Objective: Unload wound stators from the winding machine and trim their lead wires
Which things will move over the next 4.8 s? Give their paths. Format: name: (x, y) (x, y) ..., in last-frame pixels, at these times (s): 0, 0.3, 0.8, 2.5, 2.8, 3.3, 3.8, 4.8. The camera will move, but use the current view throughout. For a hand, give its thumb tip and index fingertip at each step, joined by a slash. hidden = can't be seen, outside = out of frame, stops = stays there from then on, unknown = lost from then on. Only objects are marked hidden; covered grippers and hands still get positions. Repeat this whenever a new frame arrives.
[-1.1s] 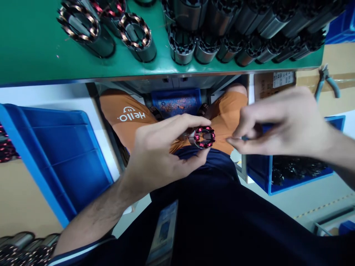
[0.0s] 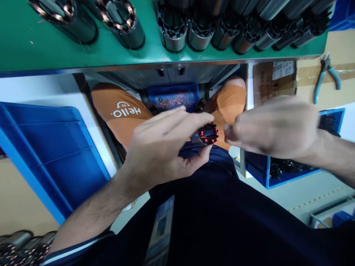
stator with red windings: (206, 134) (203, 132) (55, 66) outside stops
left hand: (207, 138)/(215, 127) (204, 136)/(211, 142) (95, 84)/(71, 77) (148, 131)/(172, 121) (166, 111)/(169, 112) (179, 105)/(177, 109) (189, 122)/(185, 125) (198, 137)/(197, 92)
right hand: (213, 141)/(234, 148) (232, 143)/(230, 142) unknown

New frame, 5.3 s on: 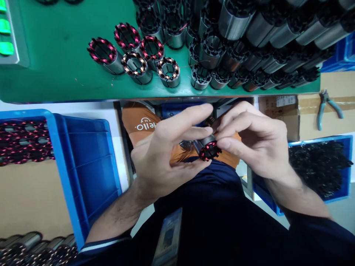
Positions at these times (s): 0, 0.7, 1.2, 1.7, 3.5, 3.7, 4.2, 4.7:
stator with red windings: (208, 147) (202, 147) (202, 138) (200, 146) (211, 152) (216, 149) (210, 149) (214, 150)
right hand: (212, 151)/(219, 141) (255, 121)/(249, 124) (213, 145)/(216, 143) (203, 142)/(204, 134) unknown

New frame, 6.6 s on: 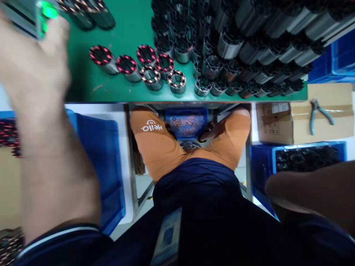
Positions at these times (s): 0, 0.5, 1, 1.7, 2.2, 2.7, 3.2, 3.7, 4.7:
stator with copper windings: (79, 14) (143, 85) (175, 120) (223, 123) (221, 123) (218, 139) (222, 134) (211, 143) (206, 140)

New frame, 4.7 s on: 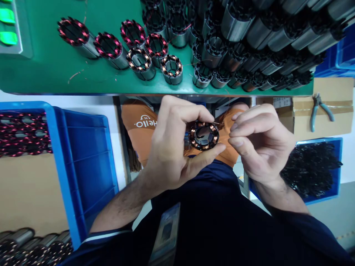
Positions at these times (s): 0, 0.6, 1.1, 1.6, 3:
stator with copper windings: (204, 135) (207, 144) (206, 138) (208, 150) (211, 145)
left hand: (227, 141)/(215, 123) (217, 139)/(216, 130) (205, 135)/(206, 132) (219, 162)/(225, 145) (216, 151)/(223, 140)
right hand: (228, 136)/(227, 137) (211, 143)/(213, 135) (215, 153)/(219, 146) (229, 158)/(233, 144) (231, 156)/(256, 151)

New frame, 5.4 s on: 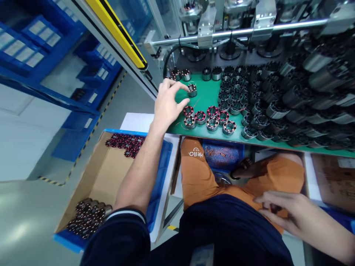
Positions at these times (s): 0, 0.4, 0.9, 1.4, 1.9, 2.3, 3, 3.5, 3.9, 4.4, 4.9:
stator with copper windings: (192, 90) (205, 108) (262, 178) (286, 164) (275, 171) (269, 176) (257, 180) (249, 174) (251, 172) (248, 176) (248, 180)
left hand: (194, 102)/(187, 93) (213, 112)/(200, 97) (261, 185)/(269, 175) unknown
right hand: (259, 207)/(258, 210) (261, 198)/(255, 194) (263, 180)/(250, 158) (292, 168)/(277, 154) (276, 177)/(272, 157) (266, 184)/(267, 159) (254, 194)/(256, 157) (280, 171)/(282, 166) (261, 181)/(264, 178) (253, 179)/(254, 172) (254, 181)/(255, 177)

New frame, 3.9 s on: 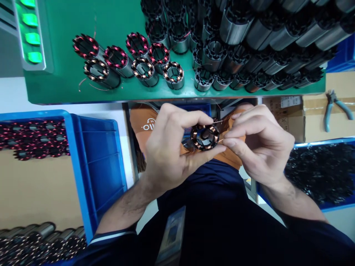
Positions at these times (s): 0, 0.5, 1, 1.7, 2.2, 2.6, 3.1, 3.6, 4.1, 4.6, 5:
stator with copper windings: (205, 136) (203, 141) (203, 146) (214, 151) (215, 158) (219, 151) (217, 144) (214, 146) (210, 150) (215, 150) (227, 152)
left hand: (222, 141)/(216, 125) (216, 140)/(214, 130) (212, 143)/(216, 136) (218, 156)/(220, 151) (220, 167)/(223, 153) (216, 155)/(223, 160) (216, 150)/(221, 153) (218, 150)/(224, 144) (213, 154)/(220, 147) (215, 153)/(225, 144) (225, 155)/(233, 160)
right hand: (218, 143)/(221, 139) (210, 143)/(210, 134) (210, 146)/(211, 140) (220, 158)/(225, 156) (236, 165)/(239, 155) (225, 168)/(224, 167) (240, 153)/(239, 156) (244, 165)/(255, 154) (233, 167)/(255, 157) (235, 163)/(260, 160) (233, 170)/(242, 166)

